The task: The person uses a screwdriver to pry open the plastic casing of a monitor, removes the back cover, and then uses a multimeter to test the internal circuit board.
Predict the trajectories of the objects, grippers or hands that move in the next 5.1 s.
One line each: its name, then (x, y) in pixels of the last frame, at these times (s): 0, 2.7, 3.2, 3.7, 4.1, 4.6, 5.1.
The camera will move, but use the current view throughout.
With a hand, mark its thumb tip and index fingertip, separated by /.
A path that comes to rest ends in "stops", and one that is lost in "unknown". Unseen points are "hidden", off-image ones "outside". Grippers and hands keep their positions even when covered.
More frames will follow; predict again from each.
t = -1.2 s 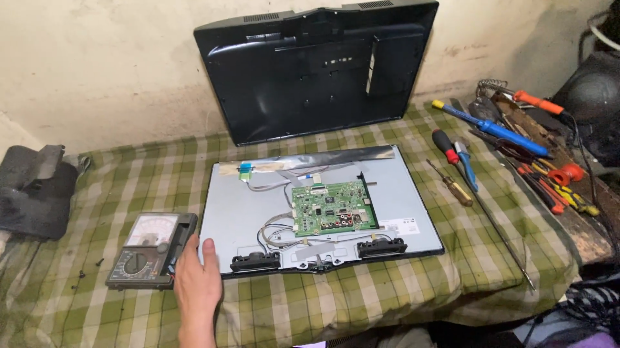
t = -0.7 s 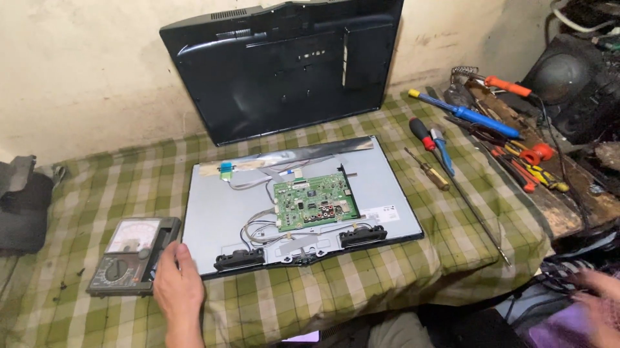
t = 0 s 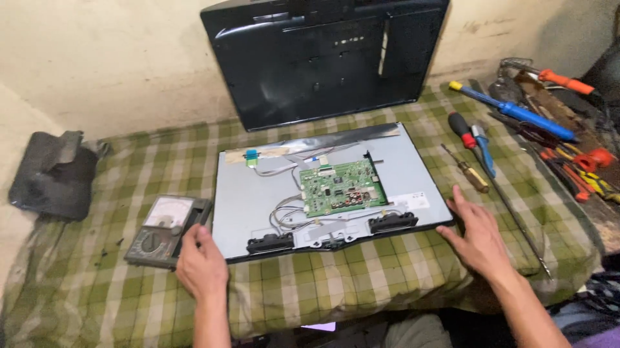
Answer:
red multimeter probe: hidden hidden hidden outside (267, 166) (287, 181) (288, 184)
black multimeter probe: hidden hidden (366, 287) (372, 152) (342, 173) (327, 166) (324, 171)
right hand: (440, 230)/(456, 185) outside (377, 232)/(348, 274) (359, 148)/(355, 146) (333, 179)/(328, 172) (317, 168)/(317, 167) (315, 175)/(312, 176)

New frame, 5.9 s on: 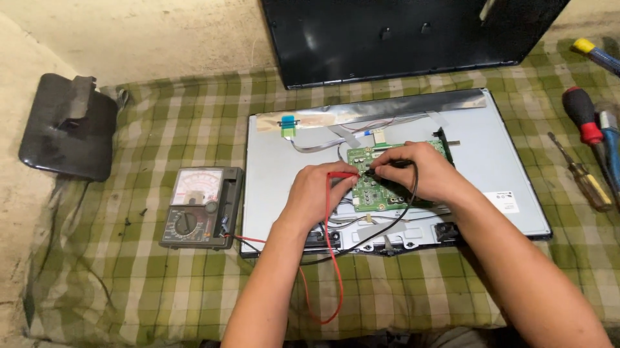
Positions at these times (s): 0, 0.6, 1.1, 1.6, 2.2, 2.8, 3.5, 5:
black multimeter probe: (392, 165) (394, 166) (393, 170) (401, 165) (399, 168) (399, 168) (400, 169) (392, 150)
left hand: (354, 180)/(359, 172) (353, 176)/(358, 169) (355, 178)/(360, 170) (357, 178)/(362, 169) (359, 177)/(364, 169) (359, 178)/(364, 171) (359, 178)/(364, 170) (351, 168)/(356, 160)
right hand: (376, 170)/(374, 170) (378, 174)/(373, 167) (379, 176)/(374, 173) (387, 169)/(384, 168) (387, 171)/(382, 172) (385, 170)/(380, 170) (387, 172)/(382, 173) (377, 154)/(371, 149)

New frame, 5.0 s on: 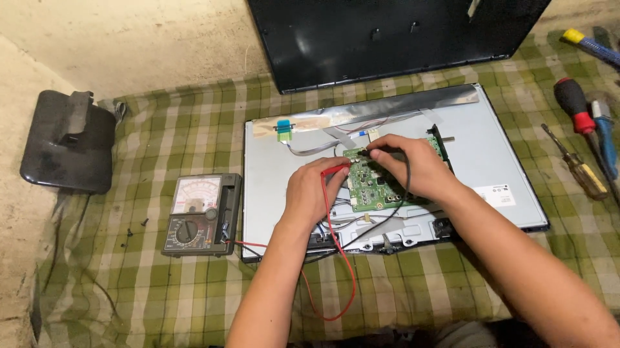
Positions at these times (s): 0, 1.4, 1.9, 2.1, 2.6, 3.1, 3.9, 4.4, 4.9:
red multimeter probe: (335, 169) (334, 167) (327, 166) (326, 168) (328, 169) (330, 171) (333, 174) (323, 165) (326, 169)
black multimeter probe: (385, 150) (373, 145) (403, 160) (409, 157) (415, 155) (406, 161) (401, 153) (397, 159) (399, 168)
left hand: (345, 169)/(350, 161) (341, 169)/(347, 161) (338, 167)/(340, 161) (339, 170)/(341, 162) (342, 171)/(344, 165) (341, 172)/(344, 165) (342, 175)/(341, 166) (334, 164)/(336, 155) (337, 169)/(337, 160)
right hand: (370, 154)/(365, 149) (366, 146)/(360, 152) (387, 168)/(384, 164) (394, 160)/(392, 162) (399, 157)/(396, 159) (390, 168)/(383, 164) (391, 159)/(387, 150) (389, 164)/(384, 152) (421, 155)/(402, 139)

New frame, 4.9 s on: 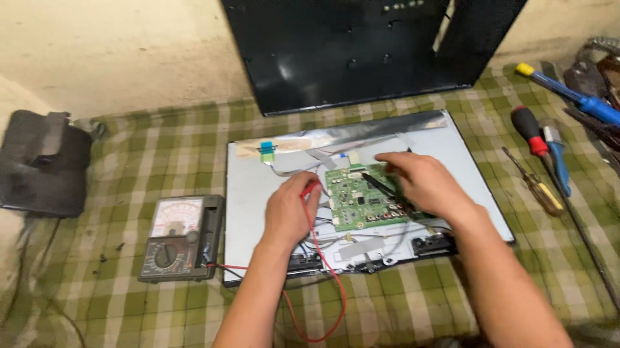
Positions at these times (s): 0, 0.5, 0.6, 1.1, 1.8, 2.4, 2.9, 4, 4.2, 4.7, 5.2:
red multimeter probe: (309, 189) (319, 198) (323, 199) (328, 201) (335, 203) stops
long silver foil shield strip: (342, 134) (342, 134) (342, 134) (342, 134) (342, 134) (340, 133) (345, 133) (348, 113) (343, 114) (335, 121) (331, 119)
grey display cable with blue-green connector: (266, 152) (266, 152) (266, 152) hidden hidden (256, 166) (273, 182) (254, 172) (255, 171) stops
left hand: (320, 189)/(319, 179) (320, 197)/(317, 184) (314, 200)/(318, 187) (261, 200)/(253, 184) (250, 195)/(252, 186) (241, 183)/(230, 168) (277, 180)/(273, 185) (277, 180)/(275, 183) (278, 180)/(275, 183) (281, 181)/(276, 184) (280, 178)/(274, 177)
right hand: (399, 175)/(380, 159) (291, 151)/(288, 137) (282, 153)/(281, 146) (259, 148)/(271, 150) (258, 147)/(267, 148) (303, 150)/(302, 137) (313, 148)/(309, 143) (297, 120)/(297, 116) (321, 119)/(319, 122) (400, 110)/(393, 110) (407, 109)/(400, 105)

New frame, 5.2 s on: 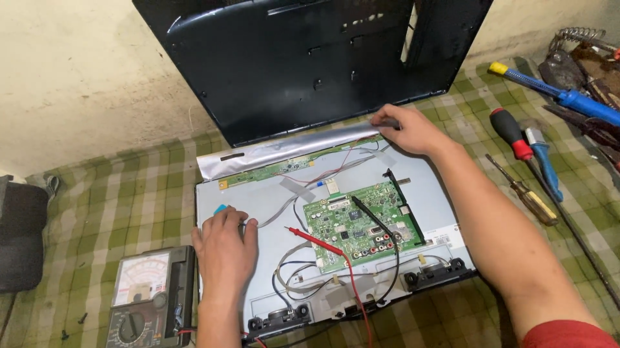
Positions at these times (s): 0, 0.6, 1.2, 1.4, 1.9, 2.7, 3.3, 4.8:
right hand: (382, 129)/(374, 124) (373, 140)/(360, 136) (367, 141)/(364, 137) (369, 139)/(358, 135) (359, 147)/(352, 145) (367, 124)/(371, 122) (368, 153)/(362, 146) (380, 132)/(377, 128)

